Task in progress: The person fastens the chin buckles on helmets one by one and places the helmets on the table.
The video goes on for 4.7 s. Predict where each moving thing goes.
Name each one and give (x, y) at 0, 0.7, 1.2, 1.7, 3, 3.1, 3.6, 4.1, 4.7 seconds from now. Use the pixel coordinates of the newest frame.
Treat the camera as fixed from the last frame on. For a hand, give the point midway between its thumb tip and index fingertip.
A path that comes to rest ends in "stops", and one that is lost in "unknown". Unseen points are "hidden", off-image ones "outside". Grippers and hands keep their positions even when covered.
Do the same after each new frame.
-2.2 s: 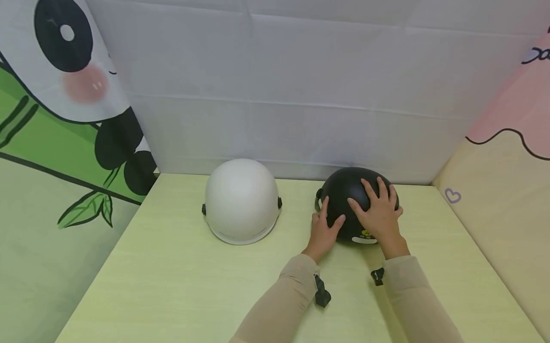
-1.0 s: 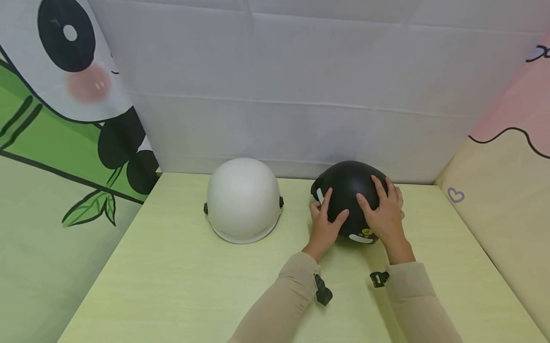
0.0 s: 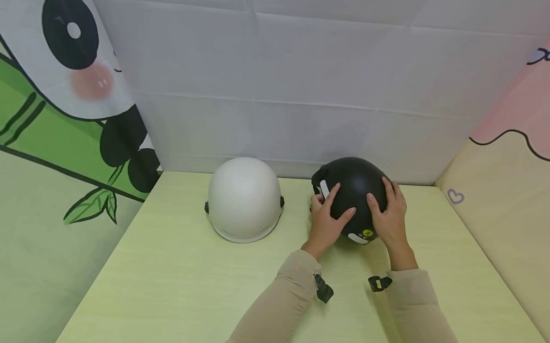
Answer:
black helmet: (355, 199) (355, 203) (357, 203) (360, 200) (362, 206) stops
left hand: (338, 196) (343, 201) (347, 201) (351, 199) (343, 210) (344, 210) (339, 213) (331, 222) (336, 224)
right hand: (368, 186) (373, 193) (377, 196) (381, 194) (369, 173) (364, 170) (356, 175) unknown

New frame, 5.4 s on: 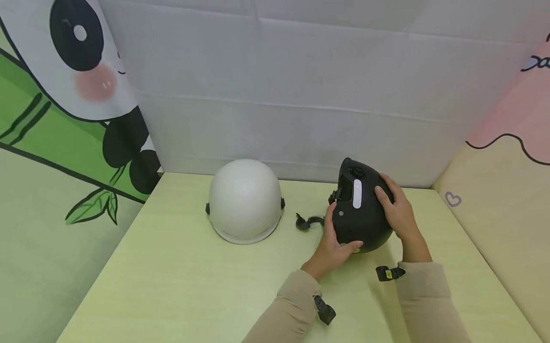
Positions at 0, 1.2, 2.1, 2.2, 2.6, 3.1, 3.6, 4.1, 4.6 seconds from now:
black helmet: (363, 206) (353, 211) (353, 211) (353, 211) (355, 213) stops
left hand: (339, 221) (349, 229) (346, 230) (347, 230) (352, 233) (355, 235) (332, 226) (301, 217) (286, 215)
right hand: (370, 181) (373, 192) (371, 189) (369, 186) (357, 179) (365, 183) (368, 183) (373, 185) (377, 183)

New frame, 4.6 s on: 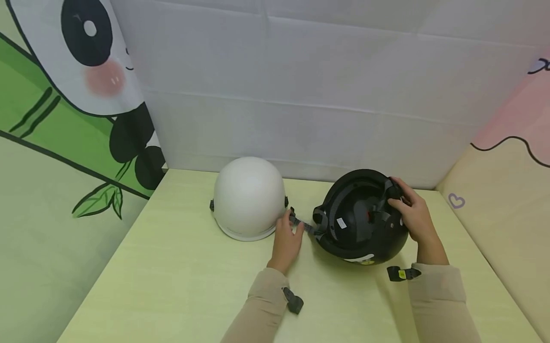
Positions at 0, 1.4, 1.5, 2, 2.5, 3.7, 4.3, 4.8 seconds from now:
black helmet: (362, 217) (364, 226) (364, 227) (363, 231) (366, 233) (363, 241) stops
right hand: (382, 186) (393, 202) (394, 202) (393, 210) (396, 213) (391, 225) stops

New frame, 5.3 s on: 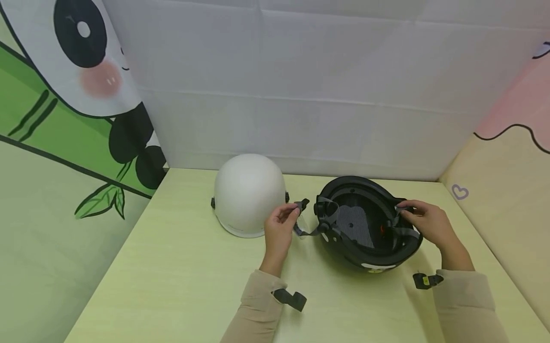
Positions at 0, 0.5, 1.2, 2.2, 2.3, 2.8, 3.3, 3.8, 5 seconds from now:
left hand: (290, 207) (292, 209) (311, 218) (318, 216) (317, 215) (315, 214) (316, 218) (315, 216) (314, 211)
right hand: (390, 208) (395, 203) (402, 200) (405, 210) (406, 211) (394, 220) (396, 226) (397, 224) (402, 209)

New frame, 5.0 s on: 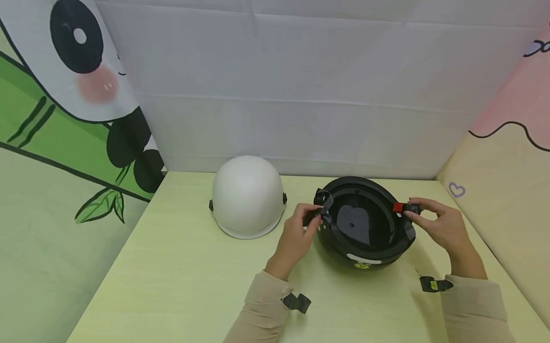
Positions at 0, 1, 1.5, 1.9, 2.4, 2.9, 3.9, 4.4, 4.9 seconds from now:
black helmet: (365, 223) (367, 223) (366, 223) (366, 224) (367, 217) (367, 212) (364, 220) stops
left hand: (311, 211) (313, 207) (313, 205) (316, 206) (324, 199) (327, 195) (336, 198) (344, 195) (349, 197)
right hand: (399, 207) (397, 203) (395, 204) (395, 204) (395, 197) (391, 192) (387, 199) stops

